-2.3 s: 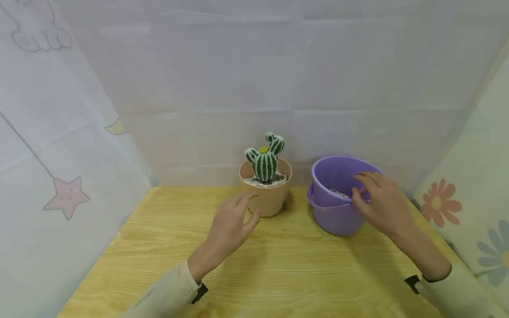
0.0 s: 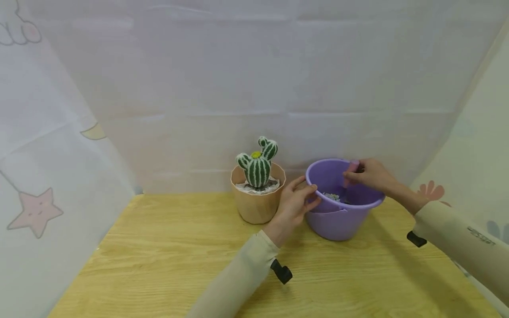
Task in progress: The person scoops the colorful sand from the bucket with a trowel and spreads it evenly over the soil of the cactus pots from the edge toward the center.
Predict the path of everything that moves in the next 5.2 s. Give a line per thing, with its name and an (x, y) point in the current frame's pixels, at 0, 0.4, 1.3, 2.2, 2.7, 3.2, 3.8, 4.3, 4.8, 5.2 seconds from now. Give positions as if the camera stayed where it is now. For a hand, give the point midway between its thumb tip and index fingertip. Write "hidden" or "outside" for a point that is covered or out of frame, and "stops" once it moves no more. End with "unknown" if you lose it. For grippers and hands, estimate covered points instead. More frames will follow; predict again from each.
purple trowel with pink handle: (346, 183) (349, 175) (353, 185) (351, 187) (346, 192) (351, 189) (342, 192) (348, 195) (352, 190) (356, 184)
right hand: (340, 177) (344, 165) (351, 179) (348, 186) (342, 191) (348, 188) (341, 190) (356, 189) (367, 188) (373, 182)

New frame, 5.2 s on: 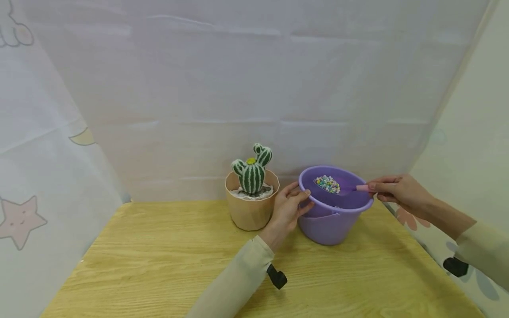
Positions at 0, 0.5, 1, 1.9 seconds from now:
purple trowel with pink handle: (347, 188) (347, 186) (344, 188) (334, 182)
left hand: (298, 186) (298, 186) (296, 187) (283, 192)
right hand: (363, 187) (363, 186) (359, 188) (350, 181)

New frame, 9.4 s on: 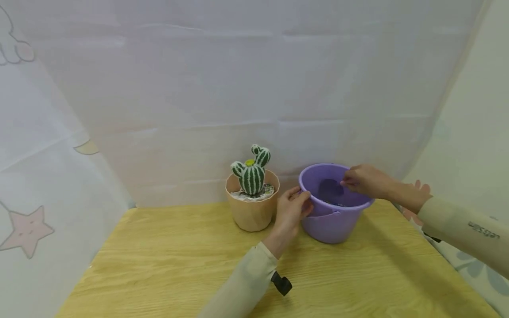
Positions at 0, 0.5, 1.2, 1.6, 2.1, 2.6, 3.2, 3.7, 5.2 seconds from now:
purple trowel with pink handle: (338, 187) (343, 191) (341, 191) (338, 193) (337, 196) (333, 196) (335, 196) (337, 192) (353, 183)
right hand: (336, 186) (341, 189) (337, 188) (335, 189) (334, 190) (330, 192) (341, 189) (349, 189) (366, 182)

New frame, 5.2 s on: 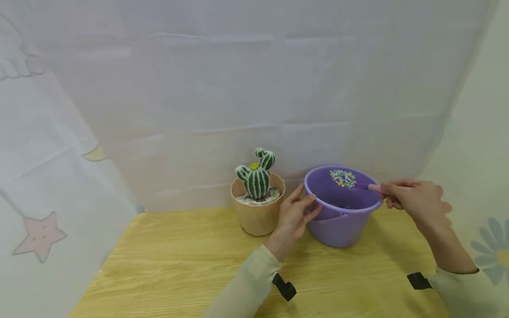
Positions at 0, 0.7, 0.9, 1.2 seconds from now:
left hand: (302, 189) (302, 191) (301, 193) (292, 196)

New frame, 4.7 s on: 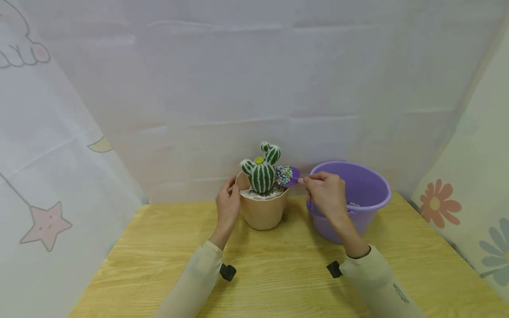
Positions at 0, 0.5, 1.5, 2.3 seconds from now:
purple trowel with pink handle: (297, 178) (296, 177) (306, 171) (354, 173)
left hand: (230, 179) (230, 178) (225, 175) (245, 174)
right hand: (298, 178) (295, 177) (307, 173) (358, 179)

